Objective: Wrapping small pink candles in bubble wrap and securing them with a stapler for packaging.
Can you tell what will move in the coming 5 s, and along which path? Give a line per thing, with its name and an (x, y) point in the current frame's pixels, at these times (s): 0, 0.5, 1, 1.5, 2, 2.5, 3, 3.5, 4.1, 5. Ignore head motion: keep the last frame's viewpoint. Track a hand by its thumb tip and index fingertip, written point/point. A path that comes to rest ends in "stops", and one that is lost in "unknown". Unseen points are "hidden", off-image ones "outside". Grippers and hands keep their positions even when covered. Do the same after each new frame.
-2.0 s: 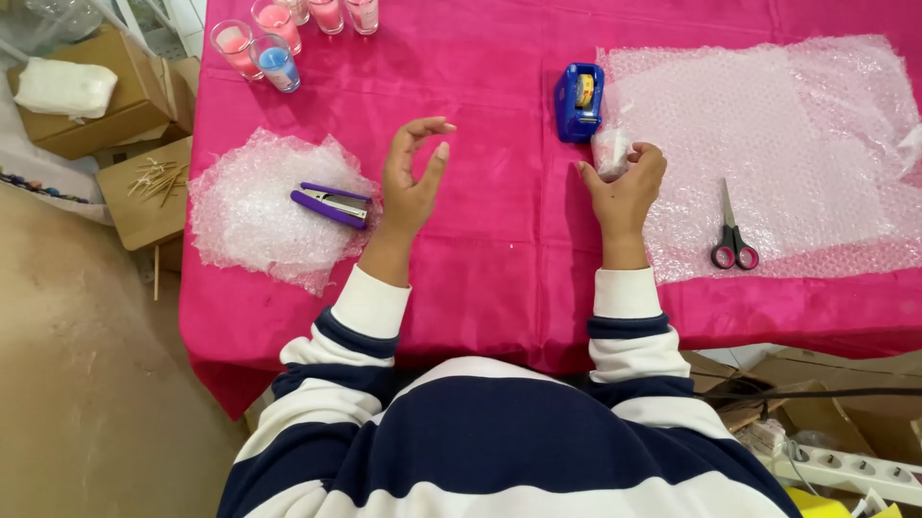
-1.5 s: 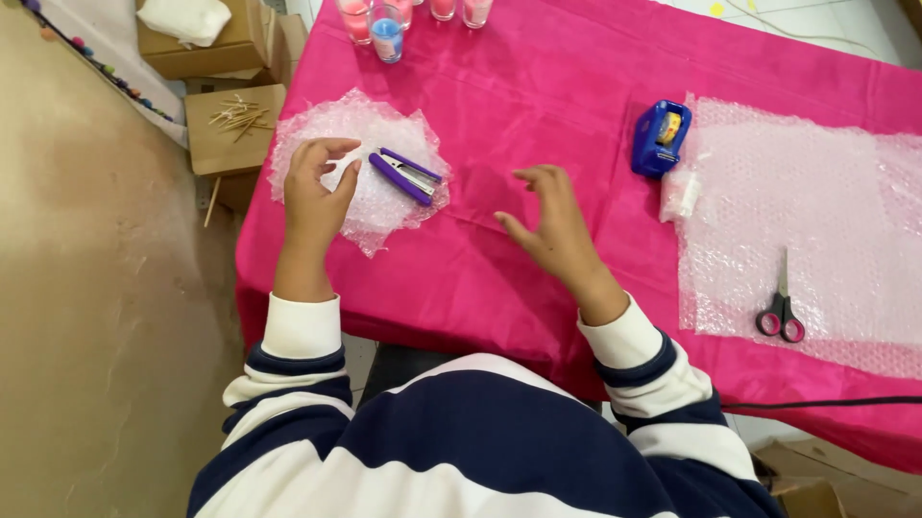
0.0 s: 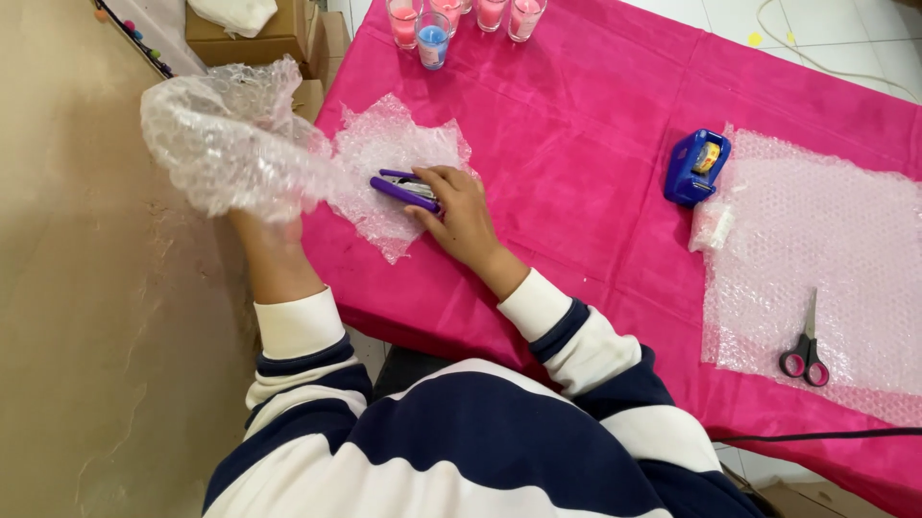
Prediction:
round piece of bubble wrap: (235, 141) (477, 154) (603, 187) (596, 174) (610, 159) (599, 151) (587, 162) (585, 137) (587, 168) (586, 165)
left hand: (269, 136)/(257, 127) (508, 144)/(503, 140) (577, 181)/(567, 146) (546, 175)/(547, 139) (540, 160)/(529, 130) (530, 141)/(506, 111) (520, 122)/(498, 98) (572, 208)/(577, 189) (542, 229)/(539, 205) (537, 17)/outside
right hand: (406, 209)/(412, 168) (609, 153)/(524, 143) (644, 176)/(645, 157) (663, 169)/(670, 164) (681, 175)/(692, 175) (708, 176)/(684, 160) (663, 180)/(673, 174) (635, 174)/(630, 194) (583, 227)/(601, 191) (588, 196)/(605, 174)

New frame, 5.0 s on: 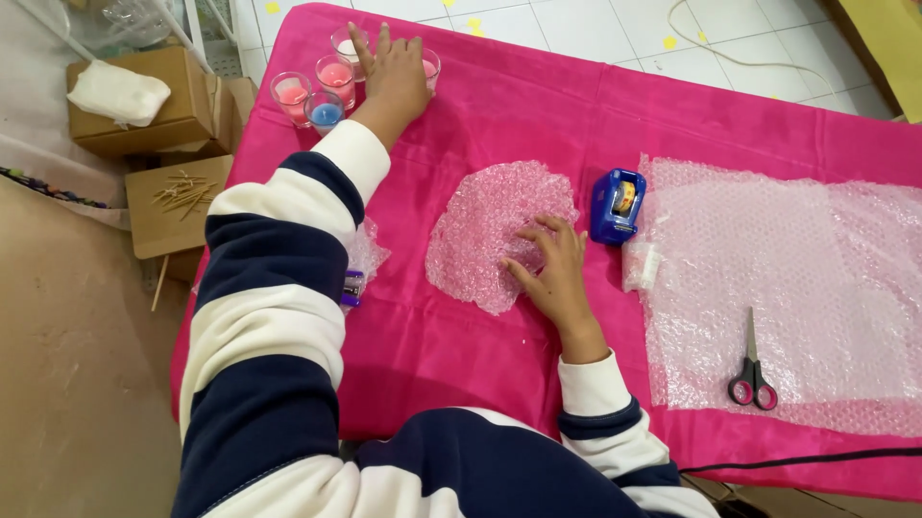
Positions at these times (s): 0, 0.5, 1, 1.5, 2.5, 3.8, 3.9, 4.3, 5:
round piece of bubble wrap: (497, 230) (497, 233) (519, 230) (510, 232) (515, 220) stops
pink candle in a small glass: (428, 72) (450, 78) (497, 241) (513, 236) (510, 249) (491, 266) stops
left hand: (431, 79)/(416, 41) (465, 92)/(442, 45) (497, 238)/(471, 203) (468, 274)/(474, 224) (461, 259)/(467, 225) (457, 254)/(464, 229) stops
right hand: (504, 261)/(517, 236) (495, 272)/(509, 239) (491, 277)/(522, 225) (515, 254)/(535, 227) (513, 263)/(521, 235) (495, 282)/(502, 254) (496, 283)/(503, 257) (498, 284)/(504, 256) (487, 321)/(493, 250)

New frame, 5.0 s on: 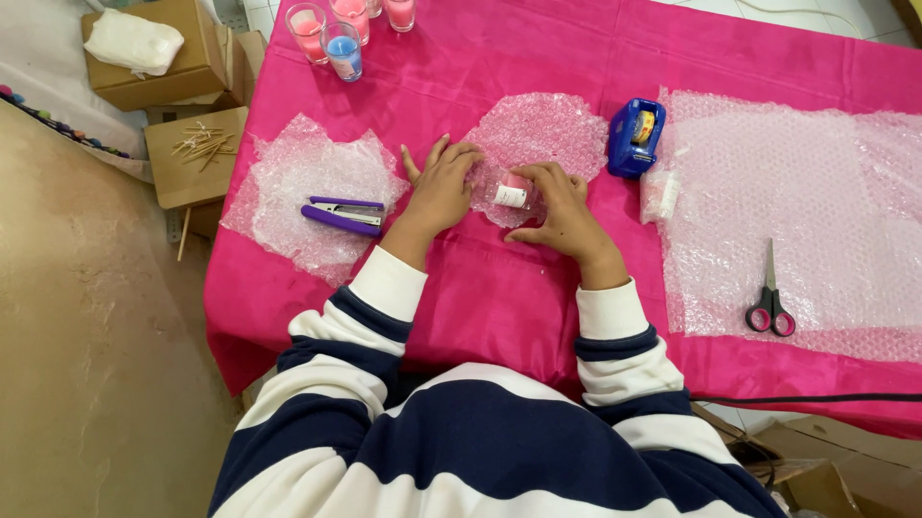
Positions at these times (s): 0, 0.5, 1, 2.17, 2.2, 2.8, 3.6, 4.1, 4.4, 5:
left hand: (473, 186)/(482, 158) (508, 227)/(511, 169) (504, 216)/(508, 167) (503, 208)/(500, 156) (502, 207)/(499, 156) (484, 201)/(482, 176) (500, 221)/(506, 181) (505, 202)/(510, 179) (505, 203)/(506, 187) (505, 203)/(509, 192)
right hand: (507, 244)/(513, 172) (513, 215)/(515, 175) (508, 206)/(513, 179) (503, 211)/(514, 179) (503, 211)/(514, 180) (506, 202)/(518, 178) (503, 205)/(515, 185) (510, 198)/(515, 190) stops

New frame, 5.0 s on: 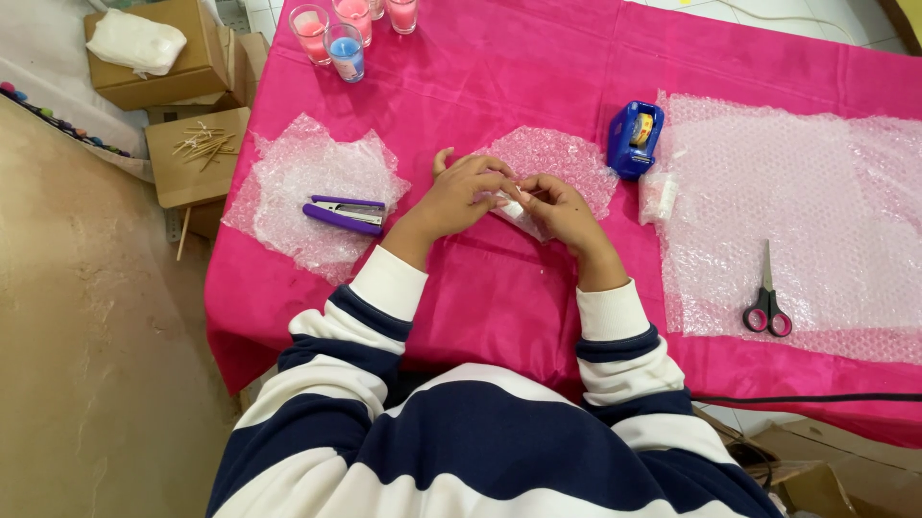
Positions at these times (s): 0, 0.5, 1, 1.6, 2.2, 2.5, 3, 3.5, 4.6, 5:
round piece of bubble wrap: (540, 168) (539, 169) (535, 181) (547, 184) (526, 188) (524, 186) (523, 184) (515, 178) (525, 190) (527, 198)
left hand: (508, 204)/(512, 193) (507, 201)/(513, 199) (507, 204)/(515, 197) (508, 199)/(515, 190) (509, 201)/(509, 181) (510, 201)/(507, 182) (507, 194)/(509, 179) (508, 192)/(490, 150) (508, 190)/(509, 171) (507, 192)/(511, 174)
right hand: (515, 201)/(517, 192) (515, 198)/(517, 194) (544, 157)/(551, 143) (542, 140)/(555, 136) (509, 197)/(536, 156) (512, 205)/(537, 160) (516, 199)/(540, 163) (513, 201)/(538, 165) (550, 195)/(546, 172) (538, 258)/(535, 208)

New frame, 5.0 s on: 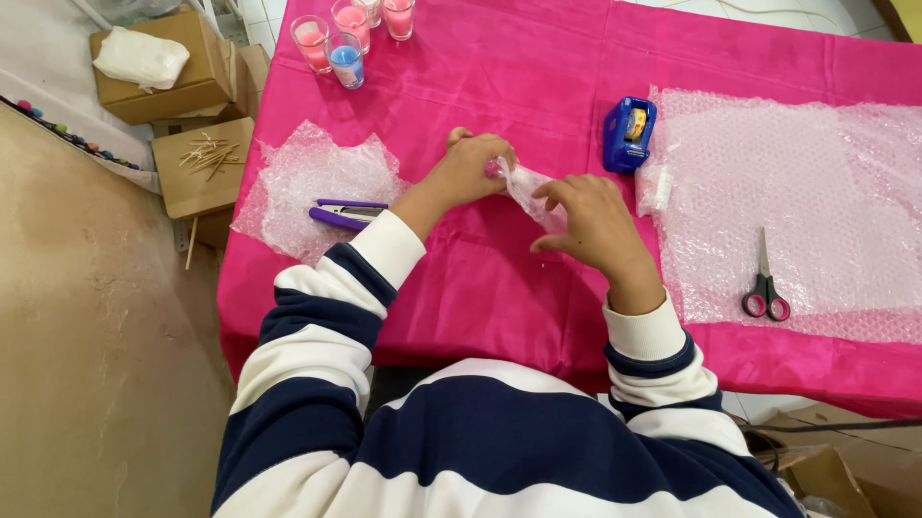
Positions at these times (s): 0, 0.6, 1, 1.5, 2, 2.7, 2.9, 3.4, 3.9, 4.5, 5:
round piece of bubble wrap: (527, 190) (518, 180) (516, 192) (517, 196) (518, 192) (516, 187) (517, 183) (516, 178) (516, 171) stops
left hand: (508, 186)/(510, 169) (512, 182)/(511, 167) (513, 190)/(508, 180) (510, 207)/(510, 184) (503, 209)/(509, 176) (504, 199)/(514, 174) (512, 189)/(511, 170) (508, 183)/(515, 165) (512, 185)/(516, 162) (514, 190)/(511, 161) (513, 171)/(512, 156)
right hand: (540, 248)/(535, 199) (516, 196)/(523, 171) (519, 204)/(522, 183) (525, 204)/(525, 185) (526, 195)/(529, 183) (530, 196)/(528, 180) (529, 196)/(528, 177) (529, 188)/(527, 169) (534, 183)/(530, 164) (526, 193)/(528, 165) (529, 183)/(530, 165)

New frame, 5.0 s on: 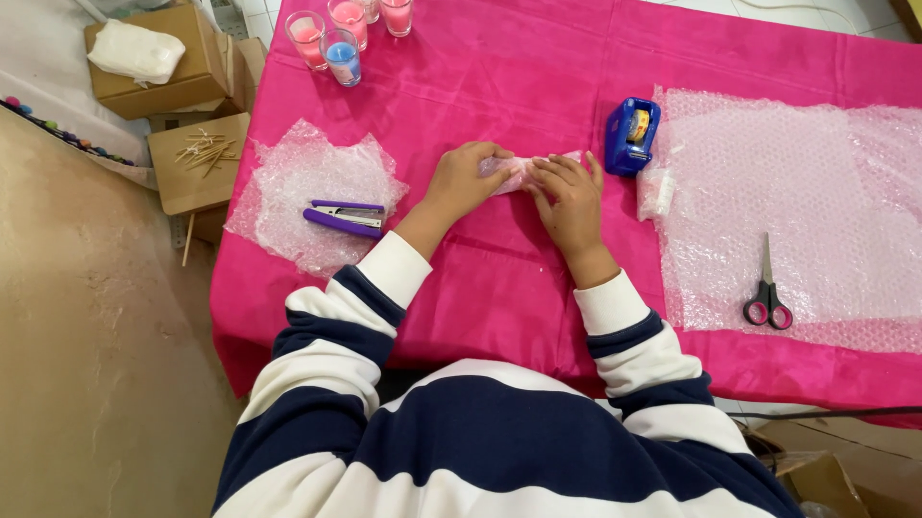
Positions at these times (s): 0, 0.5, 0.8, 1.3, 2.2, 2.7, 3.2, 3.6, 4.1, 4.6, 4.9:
round piece of bubble wrap: (519, 173) (519, 172) (515, 174) (516, 177) (517, 184) (521, 176) (520, 175) (517, 159) (505, 149) stops
pink candle in a small glass: hidden hidden hidden (505, 182) (505, 196) (508, 190) (506, 191) (506, 173) (498, 164) stops
left hand: (511, 174)/(510, 159) (512, 182)/(510, 159) (508, 172)/(506, 157) (492, 149)/(491, 169) (506, 175)/(516, 199) (510, 171)/(518, 181) (508, 168)/(515, 182) (503, 159)/(509, 175) (491, 148)/(503, 167) stops
right hand: (527, 186)/(528, 168) (526, 186)/(527, 171) (518, 187)/(522, 166) (521, 184)/(527, 163) (523, 189)/(520, 182) (521, 185)/(521, 177) (517, 184)/(519, 179) (535, 175)/(544, 162) (652, 139)/(662, 144) (644, 141)/(654, 147) (647, 139)/(653, 146)

